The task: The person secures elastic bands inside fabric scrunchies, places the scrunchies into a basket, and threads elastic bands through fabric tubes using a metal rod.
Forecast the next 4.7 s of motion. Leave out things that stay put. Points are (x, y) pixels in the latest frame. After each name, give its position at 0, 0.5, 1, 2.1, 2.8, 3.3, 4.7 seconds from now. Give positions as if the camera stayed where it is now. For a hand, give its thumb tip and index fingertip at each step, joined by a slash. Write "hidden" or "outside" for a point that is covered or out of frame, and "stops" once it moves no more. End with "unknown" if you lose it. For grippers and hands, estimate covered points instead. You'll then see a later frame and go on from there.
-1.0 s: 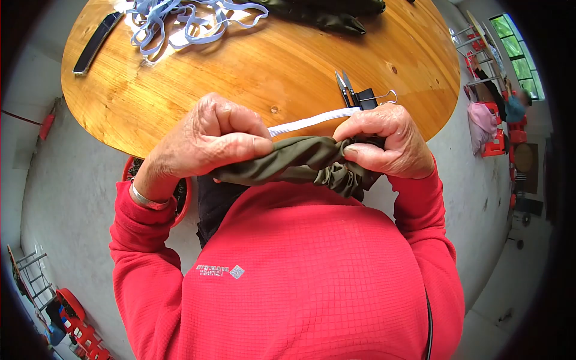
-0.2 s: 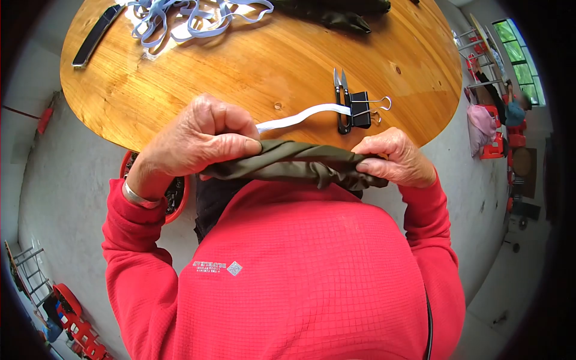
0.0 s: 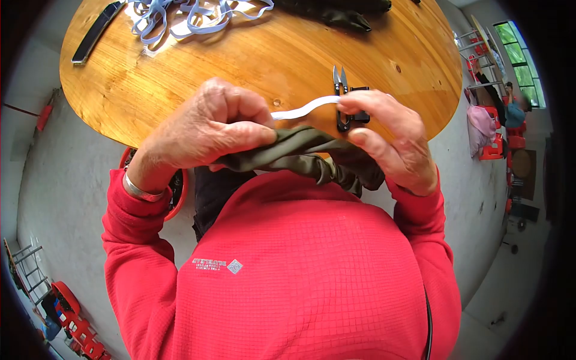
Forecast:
olive green fabric tube: (304, 151) (288, 168) (292, 164) (284, 156) (294, 162) (317, 154) (270, 108)
white elastic band: (306, 109) (313, 107) (299, 109) (294, 108) (304, 122) (333, 111) hidden
thin metal rod: hidden hidden hidden (251, 130) (245, 94) (227, 62) (171, 22)
left hand: (263, 138)/(257, 143) (278, 156)/(274, 159) (263, 160)/(266, 151) (253, 140)/(266, 130) (263, 95)/(282, 98) (194, 38)/(222, 39) (160, 1)/(168, 3)
right hand: (351, 132)/(347, 112) (311, 161)/(305, 150) (320, 159)/(326, 154) (305, 151)/(298, 135) (296, 136)/(295, 124) (324, 139)/(315, 158) (308, 155)/(293, 152)

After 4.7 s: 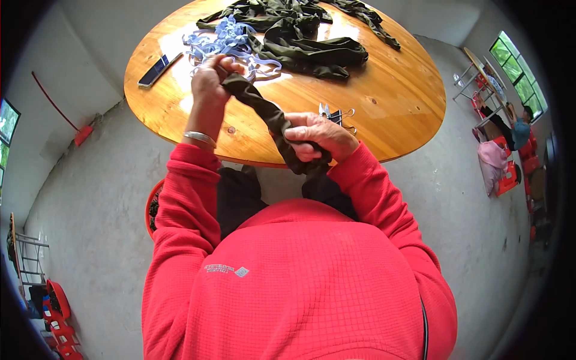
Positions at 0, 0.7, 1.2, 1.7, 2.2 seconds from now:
olive green fabric tube: (272, 117) (283, 128) (292, 119) (301, 131) (330, 119)
thin metal rod: (220, 69) (223, 75) (239, 79) (149, 80) (121, 93)
left hand: (215, 55)/(220, 58) (206, 58)/(214, 58) (235, 63)/(243, 67) (144, 74)/(151, 74) (119, 87)/(125, 87)
right hand: (288, 131)/(282, 133) (288, 142)/(276, 137) (284, 121)/(274, 120) (309, 144)/(296, 141) (341, 129)/(333, 125)

